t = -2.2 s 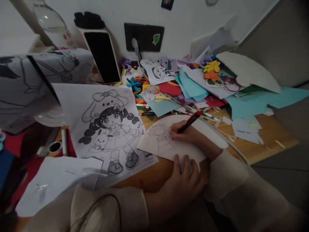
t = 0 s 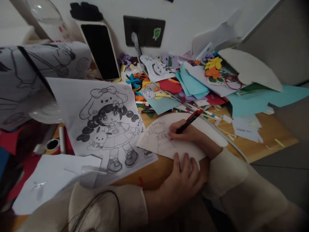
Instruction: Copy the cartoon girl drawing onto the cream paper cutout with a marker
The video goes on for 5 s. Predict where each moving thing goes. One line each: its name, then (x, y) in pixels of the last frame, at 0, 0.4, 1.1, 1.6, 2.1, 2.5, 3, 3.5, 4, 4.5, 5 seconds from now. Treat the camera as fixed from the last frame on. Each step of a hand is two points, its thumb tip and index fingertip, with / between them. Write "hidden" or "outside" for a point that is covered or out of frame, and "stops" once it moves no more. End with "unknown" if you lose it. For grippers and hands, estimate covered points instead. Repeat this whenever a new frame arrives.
black and red marker pen: (188, 122) (190, 120) (198, 117) (193, 119) (192, 121) stops
right hand: (169, 135)/(178, 136) (171, 131)/(180, 133) (176, 128)/(181, 126) (173, 129)/(185, 131) (172, 131)/(183, 133) (172, 132)/(182, 133) (172, 132)/(182, 133) (170, 133)/(180, 135) (170, 134)/(180, 135) (172, 133)/(181, 134) (172, 133)/(181, 133)

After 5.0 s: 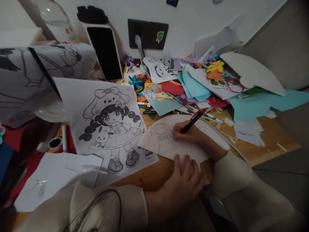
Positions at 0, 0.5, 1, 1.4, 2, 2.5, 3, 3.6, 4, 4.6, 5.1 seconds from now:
black and red marker pen: (192, 122) (194, 123) (195, 127) (195, 127) (196, 125) (196, 126) (195, 127) (196, 125) (196, 126) (196, 126) (209, 133)
right hand: (173, 134)/(183, 135) (175, 135)/(185, 136) (174, 136)/(185, 138) (174, 135)/(185, 137) (174, 134)/(186, 137) (175, 134)/(186, 137) (174, 137)/(185, 139) (175, 134)/(186, 137) (175, 134)/(186, 137) (176, 135)/(187, 137) (183, 139)/(187, 136)

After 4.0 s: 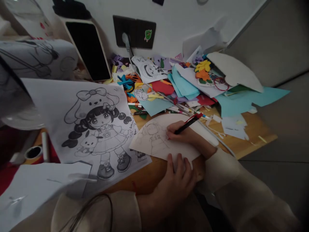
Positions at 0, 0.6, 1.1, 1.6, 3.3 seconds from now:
black and red marker pen: (187, 124) (187, 124) (199, 131) (194, 135) hidden
left hand: (191, 184)/(195, 170) (192, 184)/(195, 169) (191, 183)/(195, 168) (192, 184)/(195, 170) (185, 192)/(197, 173)
right hand: (167, 134)/(178, 136) (168, 134)/(179, 136) (175, 138)/(178, 135) (170, 138)/(181, 141) unknown

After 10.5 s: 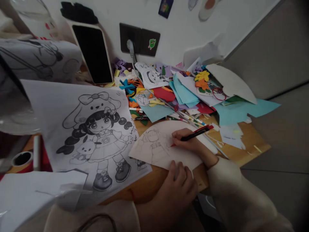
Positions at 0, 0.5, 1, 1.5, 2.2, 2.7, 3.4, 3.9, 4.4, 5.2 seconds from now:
right hand: (173, 140)/(183, 144) (173, 140)/(184, 143) (173, 141)/(183, 145) (172, 141)/(180, 147) (172, 142)/(182, 145) (170, 141)/(179, 143) (170, 145)/(181, 149) (170, 147)/(181, 149) (171, 143)/(178, 142) (171, 143)/(183, 144)

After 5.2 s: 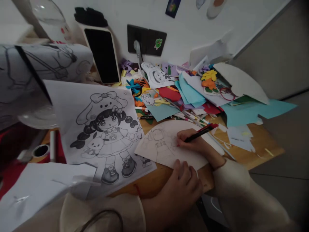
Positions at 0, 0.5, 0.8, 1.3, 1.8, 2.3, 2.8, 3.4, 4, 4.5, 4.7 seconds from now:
right hand: (176, 142)/(188, 144) (174, 145)/(186, 149) (174, 145)/(185, 149) (176, 144)/(186, 147) (176, 145)/(186, 149) (175, 146)/(185, 149) (176, 145)/(185, 148) (176, 145)/(188, 148) (176, 145)/(185, 147) (177, 143)/(187, 145) (177, 143)/(188, 145)

